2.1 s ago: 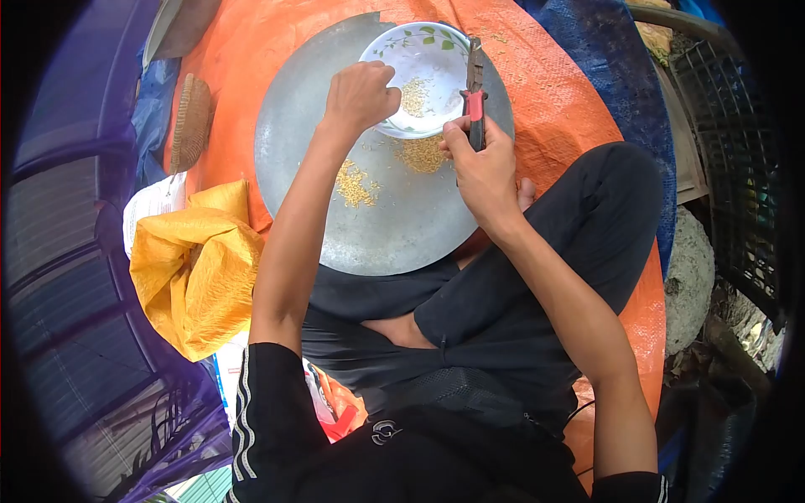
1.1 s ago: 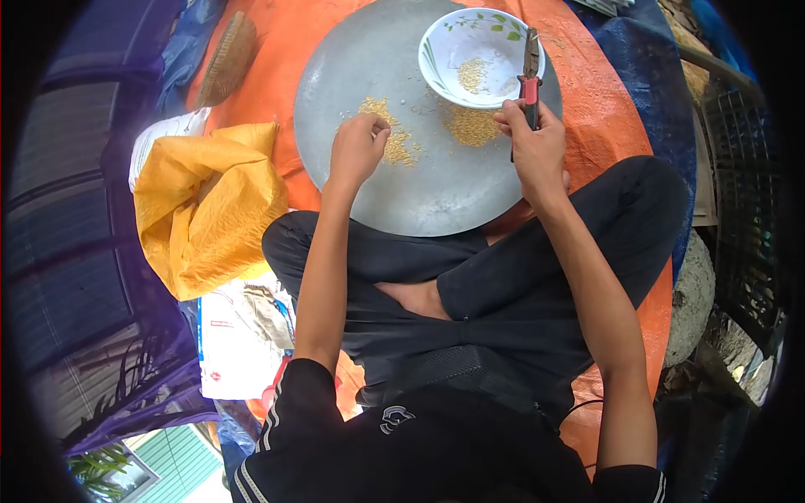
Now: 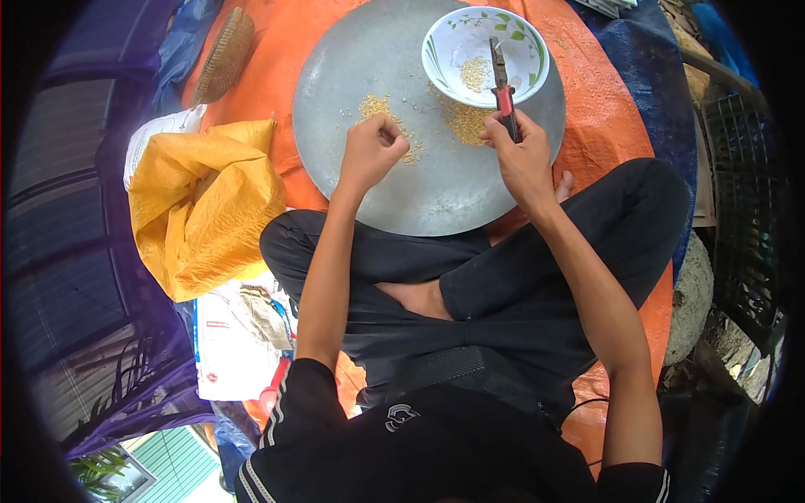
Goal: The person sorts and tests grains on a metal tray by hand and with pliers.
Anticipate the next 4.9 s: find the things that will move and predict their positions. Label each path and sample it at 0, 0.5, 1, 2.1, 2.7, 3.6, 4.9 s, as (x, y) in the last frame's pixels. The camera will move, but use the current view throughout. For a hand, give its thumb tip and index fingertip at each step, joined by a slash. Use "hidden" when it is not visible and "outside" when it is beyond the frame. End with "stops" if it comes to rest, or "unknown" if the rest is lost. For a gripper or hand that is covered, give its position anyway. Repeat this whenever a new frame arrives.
red and black handled pliers: (503, 96) (433, 147) (434, 157) stops
small yellow rice grain: hidden (374, 144) (375, 138) (381, 138) (381, 136) (393, 136) (388, 137)
left hand: (399, 143)/(393, 141) (369, 146)/(365, 139) (370, 142)/(355, 133) (383, 141)/(359, 147) (381, 139)/(362, 148) (391, 137)/(372, 144) (387, 137)/(361, 146)
right hand: (490, 118)/(488, 127) (435, 190)/(441, 181) (455, 200)/(425, 168) (451, 201)/(427, 176) (450, 202)/(429, 186) (454, 193)/(446, 191) (452, 195)/(436, 183)

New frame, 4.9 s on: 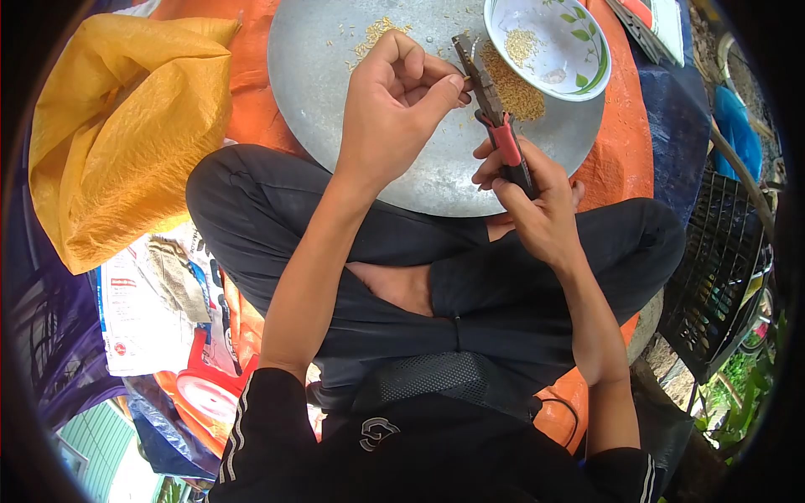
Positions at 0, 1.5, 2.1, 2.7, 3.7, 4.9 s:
red and black handled pliers: (498, 123) (496, 125) (493, 125) (495, 128) (616, 101) (635, 117)
left hand: (461, 78)/(418, 75) (448, 82)/(414, 83) (447, 82)/(412, 86) (449, 86)/(414, 85) (525, 27)/(507, 12) (532, 84)/(522, 75)
right hand: (502, 181)/(487, 160) (505, 181)/(484, 153) (503, 179)/(484, 151) (503, 179)/(494, 163) (594, 125)/(587, 121) (616, 118)/(613, 117)

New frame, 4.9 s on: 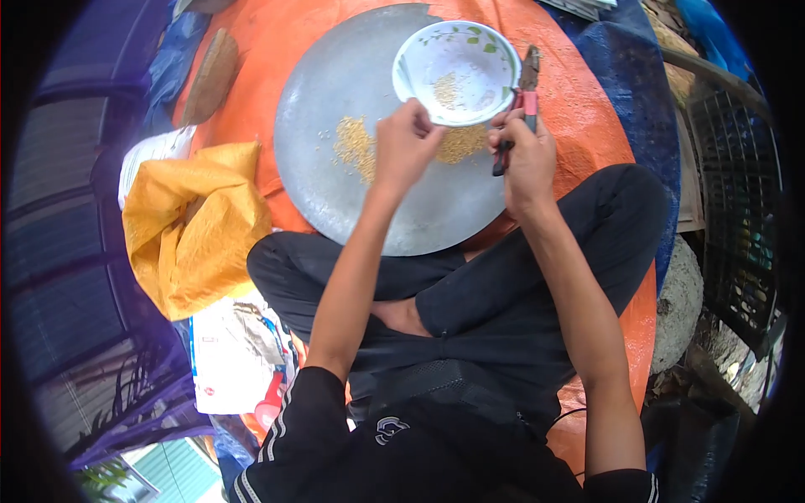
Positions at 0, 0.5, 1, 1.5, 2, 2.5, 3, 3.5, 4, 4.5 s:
red and black handled pliers: (526, 103) (514, 106) (504, 107) (495, 108) (419, 152) (404, 166) stops
left hand: (440, 126)/(427, 125) (359, 154)/(355, 150) (378, 156)/(377, 154) (363, 161)/(359, 162) (349, 160)/(349, 150) (338, 160)/(339, 149) (347, 156)/(339, 142) (353, 157)/(337, 146) (358, 154)/(334, 149) (360, 154)/(335, 149)
right hand: (506, 116)/(503, 117) (493, 128)/(491, 126) (488, 125)/(483, 128) (478, 129)/(473, 132) (436, 188)/(435, 180) (419, 208)/(411, 200) stops

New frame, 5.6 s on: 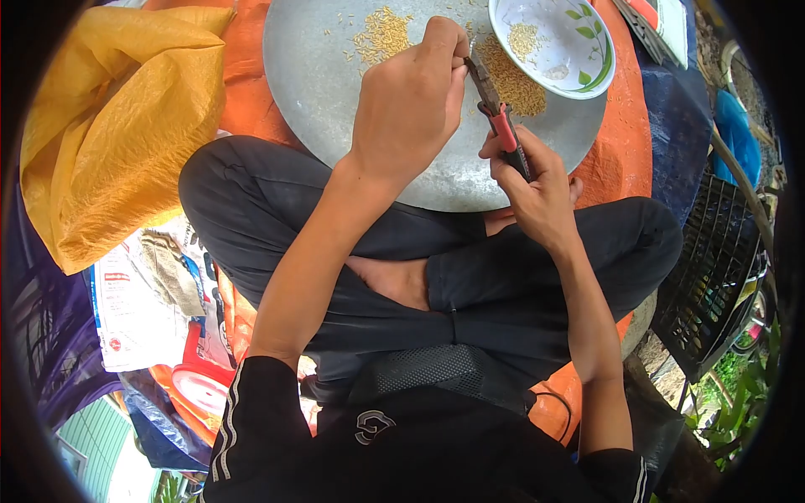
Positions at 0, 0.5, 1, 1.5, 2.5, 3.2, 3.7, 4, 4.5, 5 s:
red and black handled pliers: (498, 117) (503, 123) (520, 114) (531, 108) (621, 93) (632, 100) (623, 95) (626, 96) (622, 105) (624, 111)
small yellow rice grain: hidden hidden (483, 70) (493, 73) hidden hidden (593, 114) (597, 110) hidden hidden
left hand: (462, 71)/(455, 49) (467, 77)/(470, 57) (474, 67)/(456, 46) (484, 70)/(470, 45) (599, 121)/(609, 106) (600, 133)/(591, 121) (595, 123)/(588, 115) (597, 113)/(588, 106) (560, 44)/(552, 38) (537, 26)/(528, 18)
right hand: (500, 166)/(489, 154) (504, 166)/(493, 157) (515, 156)/(500, 140) (520, 150)/(506, 129) (603, 112)/(587, 117) (609, 126)/(596, 123) (600, 118)/(588, 119) (606, 112)/(590, 111) (601, 104)/(587, 102) (605, 111)/(596, 104)

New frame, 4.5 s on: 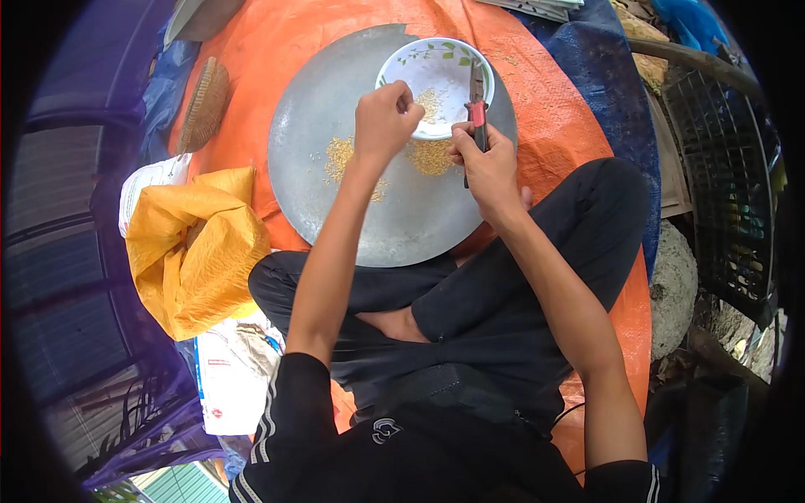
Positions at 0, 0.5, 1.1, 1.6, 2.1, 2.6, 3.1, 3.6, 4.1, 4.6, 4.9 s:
red and black handled pliers: (477, 112) (492, 111) (488, 123) (485, 111) (405, 147) (400, 160) (390, 178) (387, 194) (386, 194) (382, 201) (382, 201)
left hand: (413, 106)/(407, 106) (417, 93)/(411, 91) (422, 143)/(413, 147) (349, 171)/(345, 170) (361, 185)/(359, 180) (347, 178)/(346, 172) (337, 193)/(334, 181) (332, 189)/(328, 177) (336, 187)/(328, 175) (333, 183)/(324, 180) (336, 182)/(327, 182)
right hand: (452, 129)/(449, 133) (470, 128)/(467, 125) (470, 131)/(466, 130) (459, 135)/(460, 129) (407, 183)/(410, 178) (406, 192)/(411, 187) (402, 214)/(393, 199) (403, 225)/(387, 206) (395, 225)/(386, 206) (388, 229)/(384, 215) (390, 229)/(383, 211)

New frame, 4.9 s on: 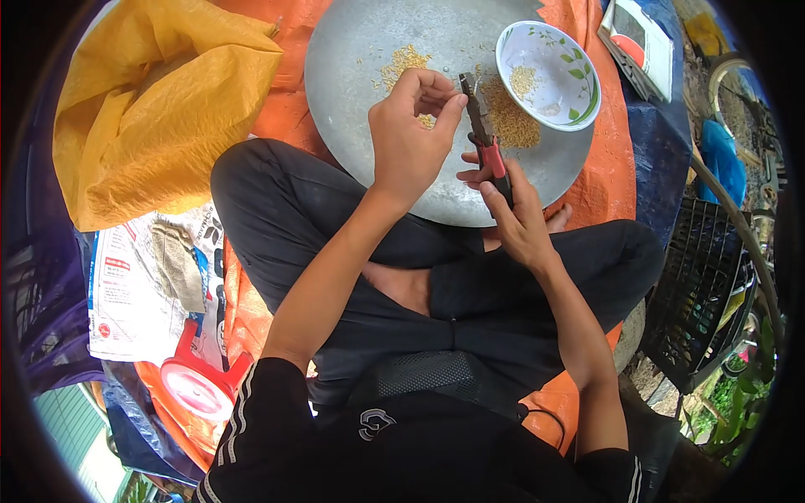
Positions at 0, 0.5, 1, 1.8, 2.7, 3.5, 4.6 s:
red and black handled pliers: (487, 148) (489, 145) (491, 145) (487, 144) (489, 147) (505, 142) (538, 128)
small yellow rice grain: (467, 96) (472, 102) (472, 101) (465, 99) (463, 101) (472, 107) (501, 144)
left hand: (464, 98)/(450, 89) (469, 103)/(456, 97) (469, 103)/(457, 98) (462, 102)/(451, 94) (460, 104)/(451, 97) (469, 107)/(458, 97) (497, 144)/(485, 126)
right hand: (482, 183)/(475, 159) (482, 182)/(480, 155) (483, 183)/(483, 169) (486, 179)/(481, 158) (482, 181)/(488, 165) (498, 164)/(490, 164) (516, 154)/(515, 150)

